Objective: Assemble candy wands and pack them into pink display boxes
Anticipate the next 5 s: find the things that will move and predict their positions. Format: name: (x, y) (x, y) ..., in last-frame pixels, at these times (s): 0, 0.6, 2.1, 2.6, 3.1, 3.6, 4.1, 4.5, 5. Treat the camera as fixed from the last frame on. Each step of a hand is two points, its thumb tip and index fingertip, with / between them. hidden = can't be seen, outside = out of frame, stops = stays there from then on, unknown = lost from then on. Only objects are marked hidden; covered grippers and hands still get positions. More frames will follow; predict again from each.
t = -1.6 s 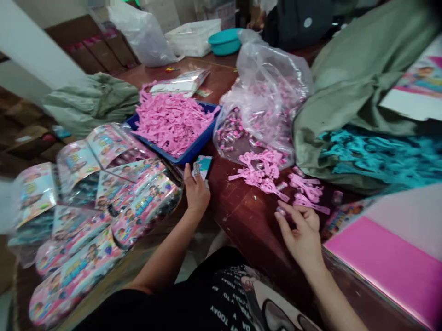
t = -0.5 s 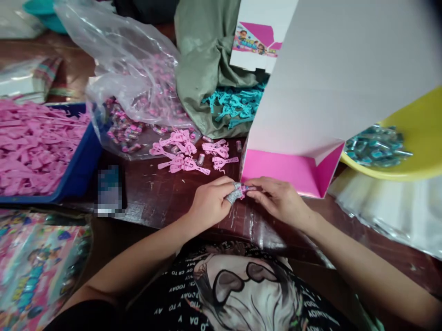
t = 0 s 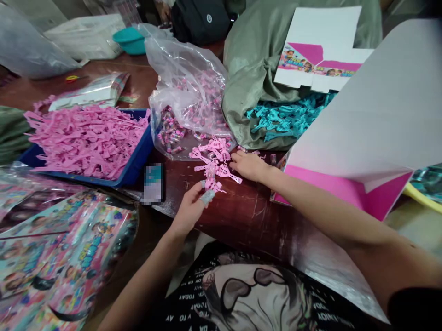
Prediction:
pink wand handle: (211, 186) (253, 189) (278, 198) (289, 199) (296, 163) hidden hidden hidden hidden
pink wand handle: (218, 188) (261, 197) (286, 209) (291, 204) (297, 165) hidden hidden hidden hidden
clear candy capsule: (211, 172) (265, 182) (289, 193) (311, 197) (311, 157) (297, 157) (305, 157) stops
clear candy capsule: hidden (275, 195) (305, 207) (319, 200) (317, 160) (303, 160) stops
pink wand handle: hidden hidden hidden hidden hidden hidden (233, 153) (224, 168) (247, 177)
pink wand handle: hidden hidden hidden hidden hidden hidden hidden (226, 172) (251, 184)
clear candy capsule: hidden hidden hidden hidden hidden hidden hidden (241, 154) (260, 171)
left hand: (213, 191)/(214, 185) (260, 197)/(255, 198) (287, 210)/(285, 213) (294, 210)/(294, 189) (295, 209)/(310, 202) (295, 209)/(306, 204) (234, 151)/(241, 145) (217, 172)/(221, 169) (242, 185)/(247, 186)
right hand: (237, 164)/(235, 167) (269, 203)/(263, 194) (296, 217)/(291, 204) (308, 216)/(300, 191) (307, 164)/(302, 161) (299, 162)/(302, 153) (262, 144)/(255, 147) (246, 159)/(240, 153) (260, 179)/(253, 168)

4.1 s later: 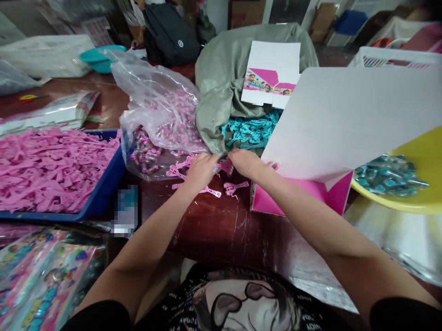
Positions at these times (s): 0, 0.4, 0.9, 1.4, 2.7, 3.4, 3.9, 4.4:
pink wand handle: (211, 168) (201, 186) (222, 193) (220, 200) (239, 206) (267, 178) (265, 177) (262, 176)
pink wand handle: hidden (204, 189) (227, 200) (222, 204) (240, 211) (268, 183) (266, 182) (262, 181)
clear candy capsule: hidden (216, 170) (232, 188) (226, 196) (253, 202) (276, 175) stops
clear candy capsule: (249, 168) (249, 168) (249, 168) (249, 168) (254, 206) (278, 179) (275, 180) (272, 181)
left hand: (211, 167)/(217, 161) (194, 192)/(199, 188) (218, 202)/(224, 203) (212, 206)/(221, 200) (239, 214)/(240, 212) (275, 210)/(259, 177) (266, 210)/(249, 180) (101, 231)/(103, 226)
right hand: (236, 158)/(230, 161) (221, 174)/(216, 169) (232, 196)/(226, 185) (222, 200)/(220, 195) (254, 217)/(248, 204) (277, 187)/(281, 182) unknown

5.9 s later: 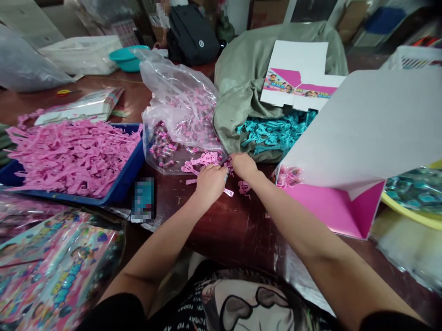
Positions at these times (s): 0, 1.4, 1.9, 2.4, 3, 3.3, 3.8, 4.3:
pink wand handle: (244, 188) (219, 215) (233, 224) (226, 220) (196, 197) (200, 198) (239, 209) (282, 216)
pink wand handle: hidden (214, 226) (235, 229) (217, 214) (200, 200) (206, 203) (240, 213) (284, 221)
clear candy capsule: hidden (242, 211) (240, 218) (228, 217) (197, 187) (202, 188) (251, 205) (301, 213)
clear candy capsule: hidden hidden hidden hidden (199, 163) (219, 191) (253, 209) (302, 221)
left hand: (222, 177)/(226, 178) (218, 211)/(226, 212) (228, 229)/(239, 231) (210, 232)/(223, 227) (202, 206)/(202, 200) (207, 207)/(210, 202) (234, 213)/(234, 214) (284, 224)/(285, 208)
right hand: (232, 163)/(230, 160) (247, 217)/(236, 205) (243, 227)/(231, 218) (228, 224)/(221, 220) (202, 165)/(201, 168) (217, 194)/(214, 189) (251, 209)/(249, 217) (296, 235)/(290, 213)

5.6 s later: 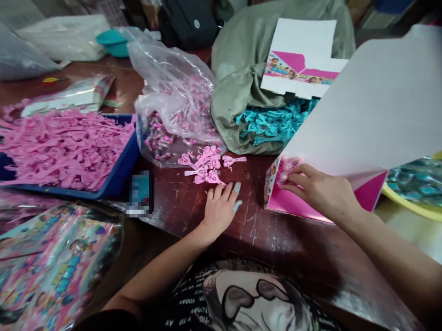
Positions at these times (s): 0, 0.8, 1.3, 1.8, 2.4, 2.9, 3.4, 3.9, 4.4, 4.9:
pink wand handle: hidden (202, 179) (183, 196) (181, 196) (218, 196) (232, 203) (237, 201) (250, 207) (286, 228) (286, 213)
pink wand handle: hidden (206, 181) (187, 198) (185, 198) (210, 204) (234, 209) (241, 209) (259, 217) (298, 238) (293, 220)
clear candy capsule: hidden hidden hidden (179, 156) (223, 195) (238, 201) (248, 197) (262, 200) (304, 231) (296, 200)
clear candy capsule: hidden hidden hidden hidden (230, 202) (247, 195) (276, 194) (269, 217) (317, 242) (297, 203)
left hand: (239, 201)/(239, 187) (200, 191)/(200, 182) (185, 202)/(188, 196) (186, 196)/(189, 194) (210, 202)/(218, 205) (223, 209)/(233, 213) (231, 209)/(238, 213) (254, 219)/(251, 221) (285, 234)/(282, 236) (278, 183)/(276, 169)
right hand: (285, 184)/(288, 182) (294, 183)/(294, 176) (214, 166)/(213, 163) (179, 160)/(183, 154) (235, 198)/(226, 196) (238, 205)/(239, 208) (263, 203)/(260, 192) (266, 225)/(258, 214) (314, 240)/(296, 224) (303, 201)/(299, 200)

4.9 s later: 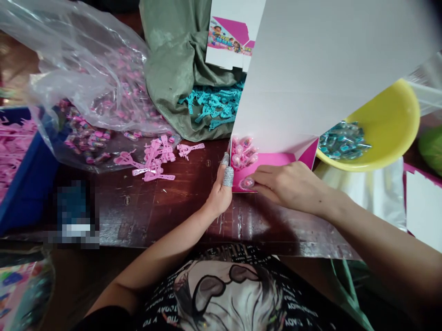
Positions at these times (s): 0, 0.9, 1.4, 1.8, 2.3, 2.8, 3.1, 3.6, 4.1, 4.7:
pink wand handle: (239, 198) (239, 175) hidden hidden hidden hidden hidden hidden hidden hidden
pink wand handle: (245, 204) (241, 180) hidden hidden hidden hidden hidden hidden hidden hidden
clear candy capsule: (247, 182) (247, 170) hidden hidden hidden hidden hidden hidden hidden hidden
pink wand handle: hidden hidden hidden (139, 196) (120, 188) (145, 182) (141, 180) (197, 201) (204, 206) (183, 205)
pink wand handle: hidden hidden hidden hidden hidden hidden (149, 184) (197, 206) (195, 206) (193, 207)
clear candy capsule: hidden hidden hidden hidden (93, 157) (160, 167) (188, 193) (205, 197) (209, 204) (189, 193)
clear candy capsule: hidden hidden hidden hidden hidden (172, 187) (195, 209) (219, 196) (225, 222) (201, 207)
left hand: (230, 169)/(229, 155) (218, 179)/(219, 163) (166, 194)/(166, 181) (136, 212)/(140, 206) (139, 195)/(143, 187) (155, 187)/(146, 179) (155, 186)/(150, 175) (192, 211)/(198, 210) (195, 213)/(204, 203) (195, 214)/(196, 207)
right hand: (252, 183)/(251, 181) (246, 183)/(250, 181) (154, 172)/(154, 162) (97, 155)/(95, 145) (98, 167)/(98, 170) (161, 176)/(159, 159) (185, 200)/(186, 192) (206, 206)/(199, 194) (208, 207)/(212, 210) (208, 215)/(198, 197)

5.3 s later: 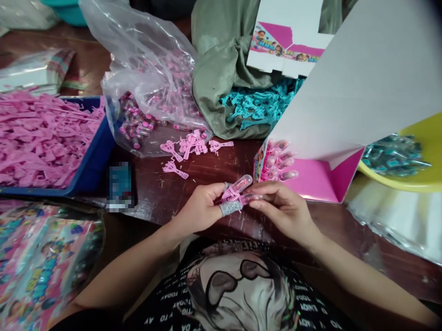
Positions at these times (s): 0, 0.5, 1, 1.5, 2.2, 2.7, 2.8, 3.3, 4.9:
pink wand handle: (231, 193) (259, 207) (295, 207) (274, 182) (276, 177) hidden hidden hidden hidden
pink wand handle: (242, 200) (262, 212) (299, 211) (274, 188) (279, 184) hidden hidden hidden hidden
clear candy capsule: (242, 183) (276, 203) (331, 205) (284, 182) (281, 178) hidden hidden hidden hidden
clear candy capsule: (253, 197) (278, 215) (327, 209) (282, 187) (291, 183) hidden hidden hidden hidden
left hand: (242, 206)/(245, 196) (261, 218)/(268, 196) (277, 216)/(278, 198) (266, 165)/(271, 147) (256, 161)/(261, 140) (277, 176)/(283, 150) (268, 158)/(264, 131) (245, 169)/(235, 140) (169, 178)/(181, 175)
right hand: (253, 206)/(253, 195) (271, 229)/(268, 199) (314, 219)/(309, 207) (286, 192)/(286, 188) (293, 184)/(297, 173) (298, 180)/(296, 166) (307, 163)/(311, 138) (291, 167)/(315, 122) (177, 166)/(173, 159)

